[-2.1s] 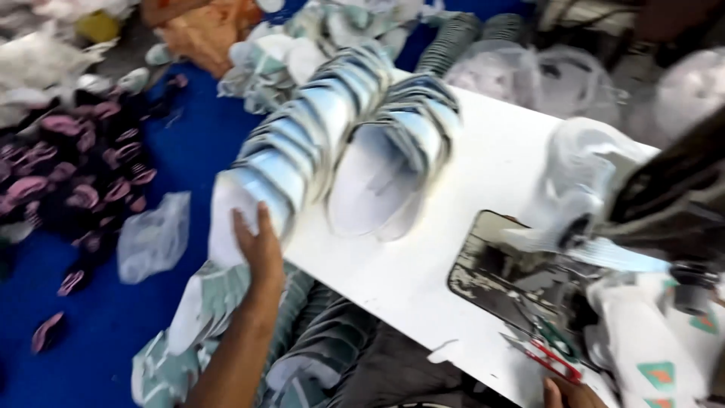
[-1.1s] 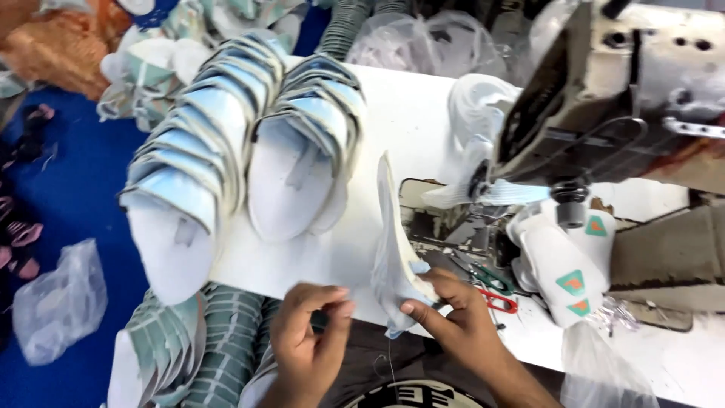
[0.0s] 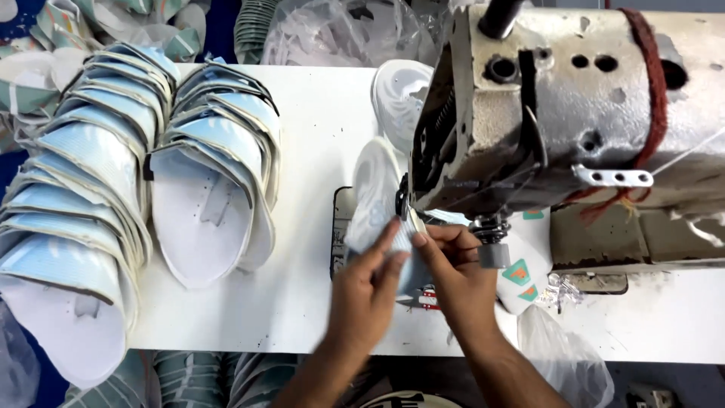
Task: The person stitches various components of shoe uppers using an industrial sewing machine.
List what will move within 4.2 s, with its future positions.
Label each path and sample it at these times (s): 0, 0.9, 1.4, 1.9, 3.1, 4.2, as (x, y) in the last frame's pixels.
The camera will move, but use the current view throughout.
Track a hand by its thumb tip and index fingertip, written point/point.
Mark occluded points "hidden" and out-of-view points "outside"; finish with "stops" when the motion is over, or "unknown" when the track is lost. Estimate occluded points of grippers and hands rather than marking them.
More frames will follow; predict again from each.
light blue and white shoe upper: (377, 215) (389, 234) (393, 241) (386, 222) (382, 263) (374, 229)
light blue and white shoe upper: (447, 218) (447, 218) (447, 218) (395, 99) hidden hidden
left hand: (403, 257)/(394, 222) (388, 225)/(390, 212) (391, 231)/(392, 214) (386, 225)/(385, 208) (384, 226)/(386, 194) (376, 208)/(371, 173)
right hand: (421, 243)/(422, 239) outside outside (471, 186)/(483, 170) (376, 324)/(365, 309) (488, 292)/(485, 275)

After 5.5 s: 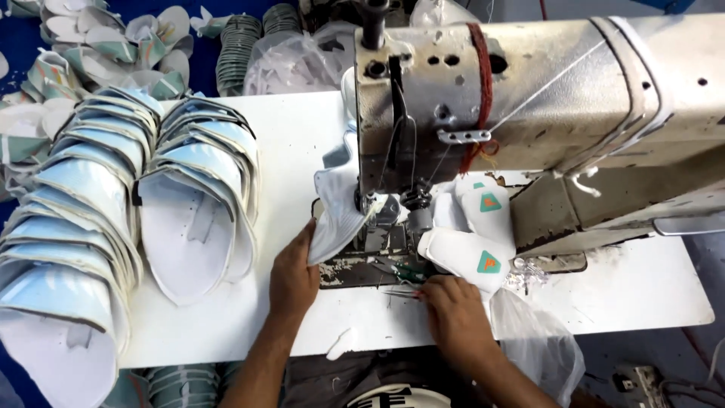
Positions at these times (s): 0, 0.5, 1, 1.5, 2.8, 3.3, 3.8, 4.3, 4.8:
light blue and white shoe upper: (338, 210) (328, 217) (327, 224) (323, 228) (309, 247) (322, 239) stops
stack of nested pale shoe uppers: (350, 96) hidden hidden hidden hidden (391, 67) hidden hidden hidden
red thread snips: (417, 295) (420, 165) (467, 222) (460, 232) hidden hidden hidden hidden hidden
right hand: (433, 299)/(428, 286) (403, 144)/(404, 159) (467, 222)/(460, 232) (445, 248)/(456, 239) (381, 192)/(381, 183) (386, 187)/(388, 174) (396, 186)/(398, 182) (397, 183)/(398, 180) (392, 187)/(395, 185)

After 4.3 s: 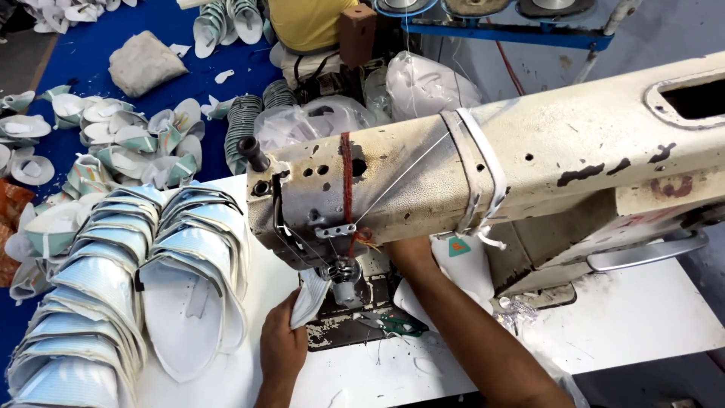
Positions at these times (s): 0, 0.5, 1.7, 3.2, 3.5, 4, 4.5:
light blue and white shoe upper: (309, 295) (310, 294) (309, 292) (331, 259) (335, 261) (323, 245) (365, 258)
red thread snips: hidden hidden hidden (419, 344) (401, 350) (394, 353) (394, 355)
left hand: (297, 319)/(295, 290) (298, 318)/(295, 290) (297, 316)/(297, 288) (304, 324)/(297, 299) (296, 322)/(296, 297) (353, 309)/(310, 258) (318, 282)/(324, 262)
right hand: (381, 231)/(383, 227) (376, 236)/(379, 233) (373, 232)/(380, 231) (424, 346)/(425, 327) (400, 363)/(407, 340) (395, 368)/(401, 344) (394, 370)/(400, 346)

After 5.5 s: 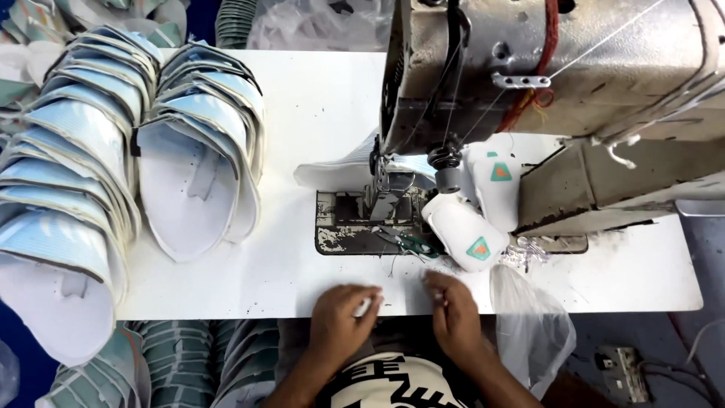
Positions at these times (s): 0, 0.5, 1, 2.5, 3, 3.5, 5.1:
light blue and white shoe upper: (54, 286) (54, 286) (54, 286) (54, 286) (54, 286) (54, 286) (293, 220)
red thread snips: (435, 292) (428, 285) (423, 259) (440, 267) (431, 271) (432, 265) (455, 299)
left hand: (380, 301)/(379, 294) (396, 304)/(395, 273) (387, 301)/(379, 301) (298, 246)/(320, 239) (306, 249)/(324, 240) (309, 247)/(324, 239) (307, 306)/(312, 294)
right hand: (438, 297)/(430, 286) (427, 283)/(424, 268) (427, 268)/(422, 240) (440, 285)/(446, 281) (435, 285)/(434, 258) (432, 275)/(431, 250) (320, 315)/(320, 280)

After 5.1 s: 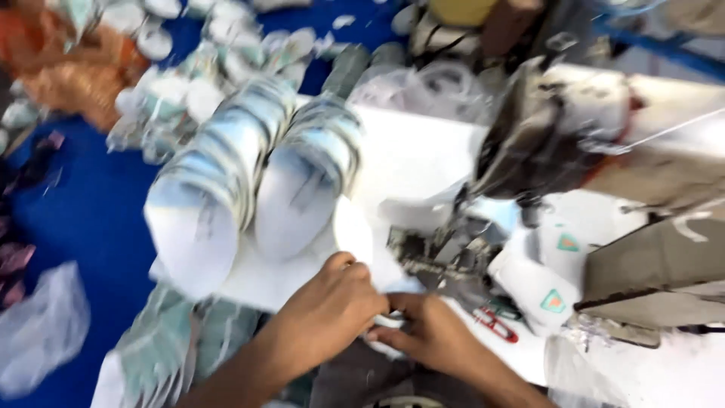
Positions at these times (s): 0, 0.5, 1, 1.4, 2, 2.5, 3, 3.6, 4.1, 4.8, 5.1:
light blue and white shoe upper: (442, 213) (442, 213) (442, 213) (442, 213) (442, 213) (442, 213) (461, 142) (445, 143) hidden hidden hidden
light blue and white shoe upper: (360, 255) (380, 303) (427, 253) (442, 255) (441, 267) (444, 265) (436, 259) (438, 262) (436, 264) stops
grey thread tension knob: (530, 215) (530, 215) (530, 215) (530, 215) (530, 215) (530, 215) (530, 215) (530, 215) (530, 215) (525, 247) (524, 247)
right hand: (377, 338)/(382, 306) (402, 326)/(415, 332) (456, 282)/(454, 273) (457, 287)/(460, 261) (699, 336)/outside (516, 292)/(535, 261) (493, 199)/(495, 186) (515, 201)/(514, 187) (505, 294)/(505, 288) (482, 251)/(525, 252) (487, 243)/(508, 245)

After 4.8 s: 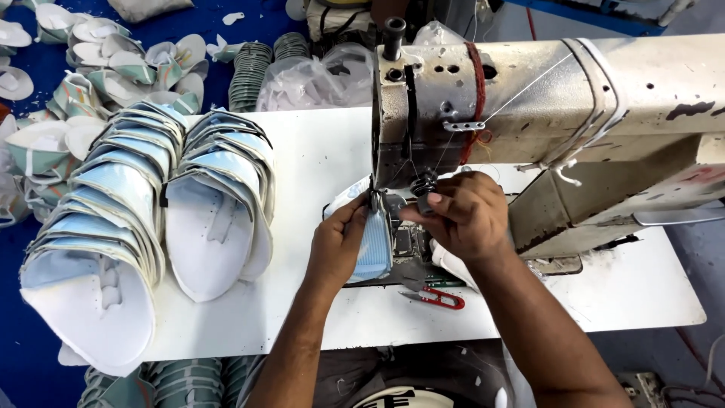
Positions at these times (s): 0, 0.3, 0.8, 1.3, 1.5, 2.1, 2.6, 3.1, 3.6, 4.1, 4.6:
light blue and white shoe upper: (367, 238) (366, 239) (369, 238) (368, 238) (367, 239) (368, 237) (369, 241) (369, 238) (366, 248) (364, 232) (358, 213)
left hand: (364, 212)/(369, 195) (364, 213)/(370, 197) (365, 213)/(372, 197) (365, 214)/(371, 198) (364, 213)/(370, 197) (365, 213)/(371, 197) (364, 214)/(371, 196) (364, 213)/(371, 196) (366, 209)/(372, 193) (357, 194)/(351, 180) (363, 246)/(356, 212)
right hand: (402, 213)/(440, 205) (407, 204)/(421, 202) (412, 206)/(435, 206) (396, 212)/(440, 197) (402, 205)/(425, 197) (401, 208)/(437, 198) (400, 208)/(441, 197) (409, 210)/(448, 202) (363, 297)/(361, 292) (367, 278)/(362, 282) (375, 246)/(366, 249)

